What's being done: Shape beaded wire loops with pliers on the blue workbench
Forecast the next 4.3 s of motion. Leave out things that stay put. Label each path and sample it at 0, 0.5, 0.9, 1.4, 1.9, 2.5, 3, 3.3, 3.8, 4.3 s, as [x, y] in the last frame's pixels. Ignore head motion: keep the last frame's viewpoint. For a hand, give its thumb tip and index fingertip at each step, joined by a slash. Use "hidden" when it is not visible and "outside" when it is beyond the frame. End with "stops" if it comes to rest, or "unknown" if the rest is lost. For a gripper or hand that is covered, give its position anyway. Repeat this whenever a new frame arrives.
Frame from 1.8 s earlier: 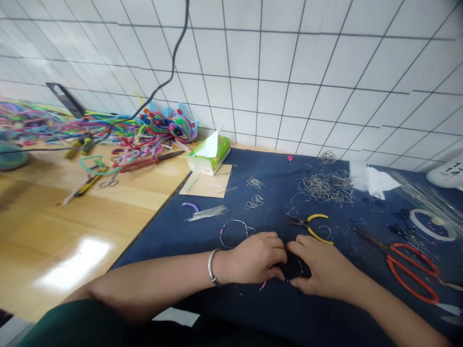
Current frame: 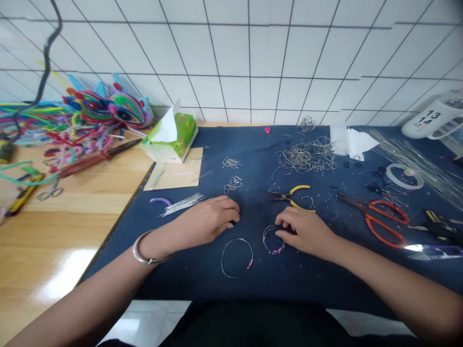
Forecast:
small wire loop with pink beads: [273, 240] [267, 227] [241, 212] [244, 217] [243, 205] [241, 202] [237, 197] [241, 205] [244, 192] [250, 179]
left hand: [233, 222]/[240, 224] [235, 202]/[238, 203] [232, 178]/[236, 179] [232, 176]/[237, 176] [240, 192]/[245, 196] [239, 191]/[244, 194] [235, 187]/[237, 193] [236, 194]/[241, 199] [227, 175]/[230, 180] [238, 170]/[239, 173]
right hand: [281, 232]/[280, 227] [267, 217]/[270, 219] [248, 199]/[249, 203] [248, 206]/[252, 209] [253, 196]/[252, 198] [250, 193]/[245, 195] [250, 188]/[247, 195] [251, 195]/[251, 201] [254, 184]/[254, 190] [260, 173]/[259, 179]

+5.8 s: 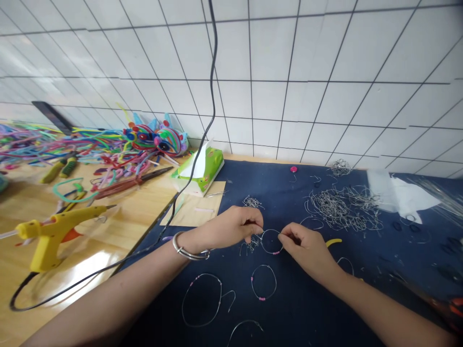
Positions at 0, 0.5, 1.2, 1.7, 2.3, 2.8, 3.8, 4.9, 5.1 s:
small wire loop with pink beads: [272, 242] [273, 244] [273, 245] [274, 245] [274, 247] [267, 266] [267, 264] [276, 245] [278, 243]
small silver wire piece: hidden hidden hidden hidden [258, 230] [271, 233] [269, 227] [268, 233] [269, 233]
left hand: [260, 228]/[259, 234] [250, 225]/[255, 231] [258, 223]/[263, 227] [265, 226]/[264, 227] [264, 221]/[263, 220] [273, 227]/[270, 228] [266, 223]/[268, 224] [270, 223]/[268, 218] [271, 226]/[269, 218]
right hand: [285, 236]/[283, 243] [284, 237]/[285, 244] [285, 238]/[286, 246] [286, 239]/[285, 245] [285, 239]/[285, 246] [275, 257]/[272, 260] [276, 254]/[273, 259] [288, 240]/[291, 247] [290, 238]/[294, 245]

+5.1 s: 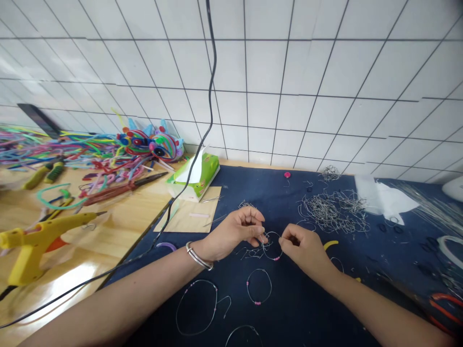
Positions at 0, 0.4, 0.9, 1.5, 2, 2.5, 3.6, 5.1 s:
small wire loop with pink beads: [272, 246] [269, 239] [270, 250] [266, 253] [275, 253] [267, 248] [261, 263] [267, 256]
yellow-handled pliers: [328, 250] [328, 250] [328, 250] [328, 250] [328, 250] [328, 250] [330, 287] [310, 261]
small silver wire piece: [264, 236] [263, 232] [264, 236] [269, 244] [273, 237] [268, 237] [275, 253] [276, 248]
left hand: [266, 230]/[264, 221] [263, 224]/[261, 219] [261, 233]/[265, 224] [267, 243]/[271, 240] [272, 238]/[272, 240] [268, 233]/[267, 238] [272, 246]/[272, 252] [271, 248]/[274, 255]
right hand: [284, 240]/[287, 248] [282, 238]/[285, 245] [281, 254]/[269, 241] [273, 253]/[270, 256] [279, 240]/[275, 245] [282, 240]/[277, 242] [324, 280]/[314, 271] [313, 264]/[309, 252]

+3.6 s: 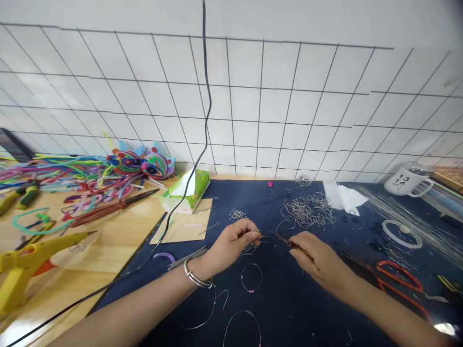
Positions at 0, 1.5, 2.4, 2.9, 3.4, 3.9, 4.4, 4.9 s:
yellow-handled pliers: [295, 247] [283, 237] [284, 239] [282, 239] [283, 239] [284, 238] [284, 238] [283, 242]
right hand: [295, 251]/[290, 248] [289, 243]/[286, 236] [290, 245]/[287, 238] [288, 245]/[285, 237] [288, 245]/[286, 239] [290, 244]/[286, 239] [289, 244]/[286, 240] [289, 246]/[286, 244]

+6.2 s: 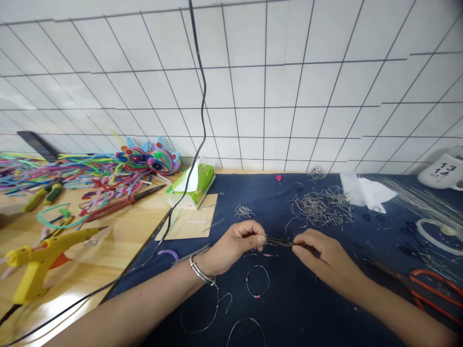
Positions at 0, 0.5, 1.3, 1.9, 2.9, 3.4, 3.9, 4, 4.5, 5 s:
small wire loop with pink beads: [265, 249] [266, 261] [263, 274] [269, 267] [270, 265] [270, 266] [269, 269] [269, 268] [269, 269] [256, 256]
yellow-handled pliers: [292, 245] [291, 255] [299, 272] [302, 260] [298, 258] [298, 259] [296, 259] [296, 259] [296, 260] [303, 259]
small silver wire piece: [266, 238] [267, 248] [274, 259] [280, 249] [275, 250] [274, 252] [273, 252] [273, 252] [273, 253] [270, 247]
left hand: [266, 238]/[265, 241] [265, 247]/[264, 251] [271, 258]/[270, 259] [271, 252]/[277, 248] [271, 253]/[274, 258] [273, 256]/[273, 263] [274, 257]/[272, 265] [274, 257]/[271, 265] [274, 258]/[270, 265] [263, 251]/[265, 258]
right hand: [298, 248]/[295, 250] [297, 258]/[294, 262] [299, 276]/[296, 277] [305, 267]/[300, 263] [303, 264]/[298, 259] [303, 267]/[298, 257] [303, 267]/[296, 257] [304, 267]/[296, 257] [303, 268]/[294, 259] [309, 267]/[302, 256]

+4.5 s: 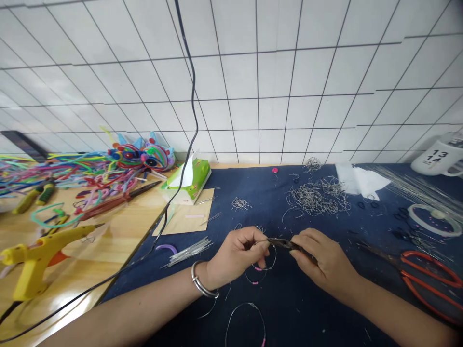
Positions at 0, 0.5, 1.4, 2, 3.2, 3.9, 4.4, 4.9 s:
small wire loop with pink beads: [265, 255] [252, 243] [274, 263] [276, 267] [274, 262] [272, 266] [273, 265] [274, 261]
yellow-handled pliers: [292, 246] [297, 244] [294, 256] [295, 253] [293, 254] [287, 257] [289, 254] [292, 250]
left hand: [269, 245]/[266, 252] [259, 239]/[261, 245] [279, 263]/[283, 267] [277, 265]/[281, 270] [279, 263]/[280, 265] [282, 269]/[283, 271] [283, 267]/[281, 270] [282, 259]/[281, 264]
right hand: [298, 253]/[290, 245] [303, 251]/[297, 242] [289, 259]/[290, 263] [288, 261]/[289, 268] [289, 259]/[287, 258] [285, 259]/[284, 262] [286, 258]/[285, 261] [288, 254]/[288, 258]

